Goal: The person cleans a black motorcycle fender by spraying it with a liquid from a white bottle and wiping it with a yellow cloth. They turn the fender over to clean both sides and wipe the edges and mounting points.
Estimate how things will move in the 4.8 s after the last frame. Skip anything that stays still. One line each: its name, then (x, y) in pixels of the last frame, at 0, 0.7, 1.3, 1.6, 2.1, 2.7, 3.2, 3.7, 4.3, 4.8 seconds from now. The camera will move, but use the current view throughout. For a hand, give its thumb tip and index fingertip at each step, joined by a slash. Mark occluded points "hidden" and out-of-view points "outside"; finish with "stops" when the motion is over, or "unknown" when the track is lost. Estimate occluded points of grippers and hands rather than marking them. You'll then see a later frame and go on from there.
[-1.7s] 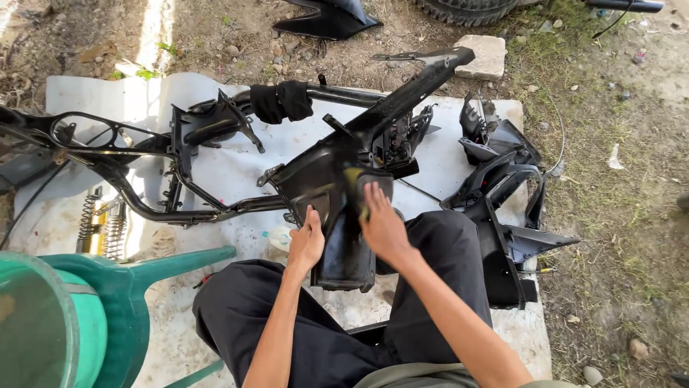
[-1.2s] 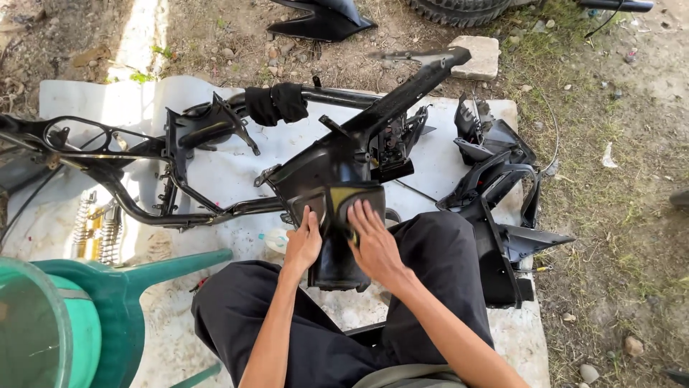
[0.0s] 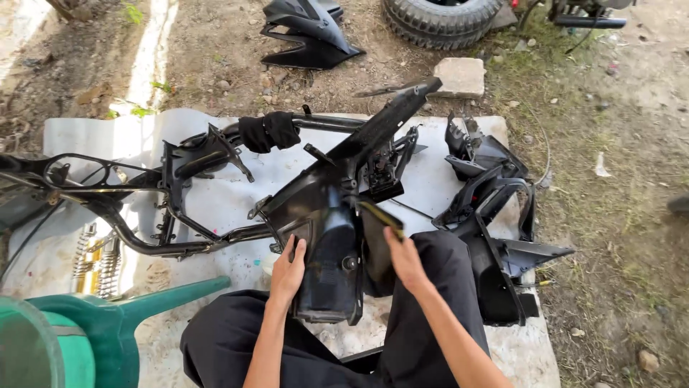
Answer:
black plastic motorcycle fender: (332, 205) (357, 164) (325, 78) (359, 134) (356, 160) (361, 160) (358, 161) (357, 158) stops
yellow and gray cloth: (380, 239) (397, 193) (412, 115) (396, 113) (386, 143) (351, 204) (364, 177) (370, 178) (340, 213) (345, 186)
left hand: (303, 242)/(292, 236) (304, 242)/(320, 230) (251, 204)/(220, 187) (294, 176)/(262, 146) (317, 193)/(314, 192) (319, 201)/(319, 203) (318, 198)/(320, 204) (313, 201)/(318, 208) (304, 198)/(310, 204) (311, 200)/(313, 209)
right hand: (386, 228)/(379, 231) (394, 177)/(386, 192) (397, 112)/(410, 125) (391, 114)/(390, 115) (379, 159)/(369, 137) (335, 235)/(331, 197) (344, 195)/(353, 168) (370, 166)/(370, 159) (326, 257)/(317, 219) (333, 212)/(329, 175)

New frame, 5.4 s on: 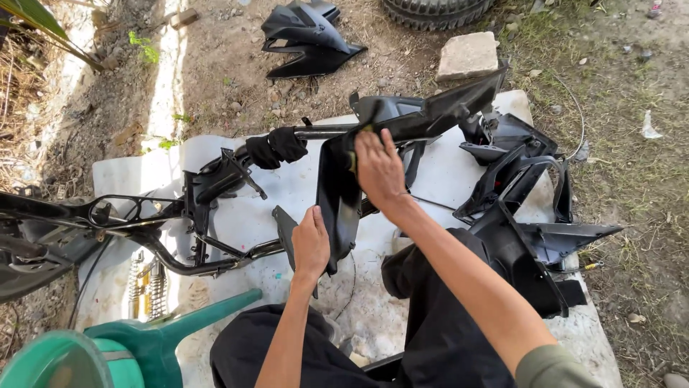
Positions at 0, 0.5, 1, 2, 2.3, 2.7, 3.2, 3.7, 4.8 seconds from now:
yellow and gray cloth: (362, 145) (381, 140) (411, 136) (431, 156) (497, 141) (452, 124) (444, 128) (478, 113) (462, 97)
left hand: (317, 209)/(320, 213) (322, 207)/(324, 215) (319, 204)/(321, 211) (314, 206)/(315, 210) (311, 206)/(312, 214) (303, 208)/(301, 220) (286, 212)/(286, 224) (274, 218)/(275, 230) (278, 222)/(277, 236)
right hand: (363, 156)/(360, 137) (374, 155)/(385, 127) (414, 153)/(406, 127) (438, 175)/(432, 148) (527, 132)/(515, 130) (440, 158)/(430, 123) (421, 144)/(422, 123) (464, 124)/(485, 100) (469, 97)/(472, 65)

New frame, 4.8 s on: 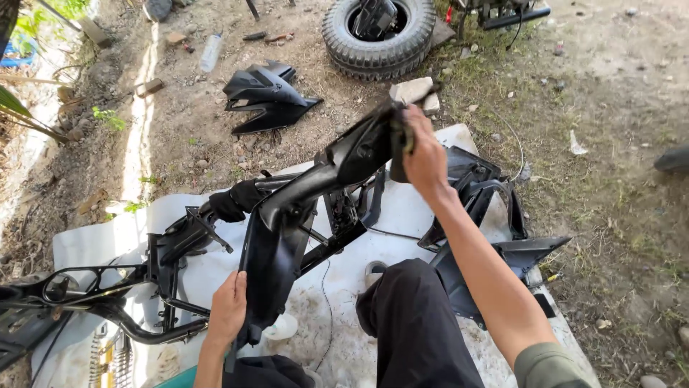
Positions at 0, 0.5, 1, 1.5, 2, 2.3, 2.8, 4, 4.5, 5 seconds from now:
black plastic motorcycle fender: (301, 205) (310, 191) (338, 182) (334, 185) (311, 184) (309, 198) (288, 219) (253, 285) (258, 260) (264, 254)
yellow and gray cloth: (403, 138) (399, 154) (460, 95) (439, 83) (458, 91) (337, 57) (358, 155) (367, 171) (383, 152) (372, 157)
left hand: (242, 270)/(243, 284) (249, 271)/(250, 286) (284, 269)/(287, 276) (295, 188)/(282, 155) (262, 131)/(273, 148) (264, 129)/(274, 151) (263, 147)/(273, 152) (293, 189)/(290, 199) (296, 173)/(291, 184) (303, 170)/(299, 180)
right hand: (409, 138)/(406, 111) (419, 128)/(405, 127) (457, 87)/(444, 70) (434, 88)/(420, 79) (487, 93)/(469, 97) (303, 119)/(297, 60) (358, 199)/(328, 166) (341, 219)/(334, 172) (362, 172)/(363, 132) (378, 166)/(374, 140)

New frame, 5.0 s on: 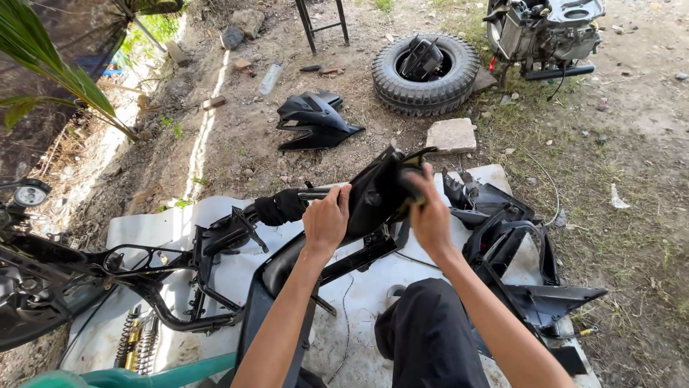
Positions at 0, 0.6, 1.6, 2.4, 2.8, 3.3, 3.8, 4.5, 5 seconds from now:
black plastic motorcycle fender: (304, 257) (313, 277) (344, 236) (330, 244) (315, 252) (332, 233) (330, 240) (321, 223) (307, 225)
yellow and gray cloth: (409, 183) (374, 195) (426, 224) (389, 153) (388, 175) (415, 213) (441, 155) (416, 223) (338, 219)
left hand: (348, 187)/(342, 196) (348, 206)/(344, 206) (339, 164)/(339, 173) (320, 171)/(324, 183) (340, 173)/(335, 187) (320, 164)/(324, 179) (308, 176)/(314, 187) (265, 166)/(283, 165) (242, 190)/(264, 184)
right hand: (413, 191)/(413, 168) (385, 227)/(366, 204) (428, 224)/(429, 215) (381, 199)/(365, 163) (384, 206)/(370, 182) (446, 192)/(437, 193) (490, 133)/(479, 135) (436, 203)/(429, 203) (353, 223)/(345, 199)

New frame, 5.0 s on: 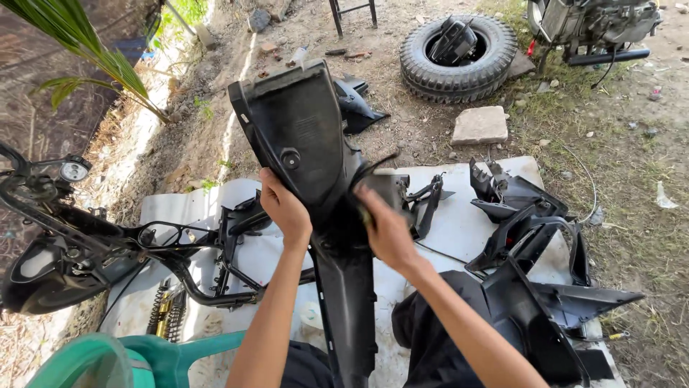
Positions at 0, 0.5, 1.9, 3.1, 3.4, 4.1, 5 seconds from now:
black plastic motorcycle fender: (328, 210) (327, 153) (380, 186) (372, 195) (367, 199) stops
yellow and gray cloth: (361, 205) (471, 146) (427, 164) (411, 206) (401, 193) (407, 209) (400, 206)
left hand: (265, 173)/(287, 167) (230, 150)/(245, 125) (353, 195)/(322, 185) (354, 226)/(329, 205) (352, 226)/(325, 208) (353, 227)/(324, 208) (349, 221)/(322, 207)
right hand: (376, 209)/(368, 185) (502, 144)/(495, 141) (422, 167)/(427, 154) (387, 216)/(402, 192) (368, 203)/(381, 177) (390, 219)/(395, 197) (383, 205)/(398, 186)

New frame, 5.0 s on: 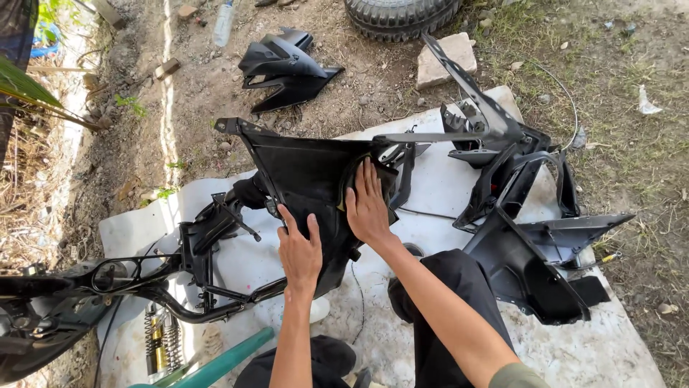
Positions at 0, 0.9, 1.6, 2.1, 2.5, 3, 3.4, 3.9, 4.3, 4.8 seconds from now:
black plastic motorcycle fender: (328, 189) (332, 188) (328, 176) (326, 178) (326, 178) (331, 170) (329, 180) (325, 177) (329, 174) (332, 180)
yellow and gray cloth: (368, 183) (354, 213) (366, 201) (345, 160) (369, 173) (335, 191) (297, 145) (351, 159) (348, 157) (317, 148)
left hand: (313, 217)/(279, 205) (314, 222)/(283, 209) (310, 215)/(290, 216) (303, 212)/(288, 214) (303, 204)/(291, 207) (299, 209)/(308, 208) (316, 215)/(311, 225) (304, 206)/(300, 216) (313, 199)/(302, 205) (300, 196)/(300, 204)
right hand: (349, 188)/(362, 160) (339, 233)/(331, 209) (351, 226)/(356, 195) (315, 189)/(300, 162) (341, 195)/(350, 164) (323, 226)/(315, 200) (281, 175)/(268, 144) (330, 172)/(330, 140) (327, 173)/(323, 141) (299, 185)/(291, 151)

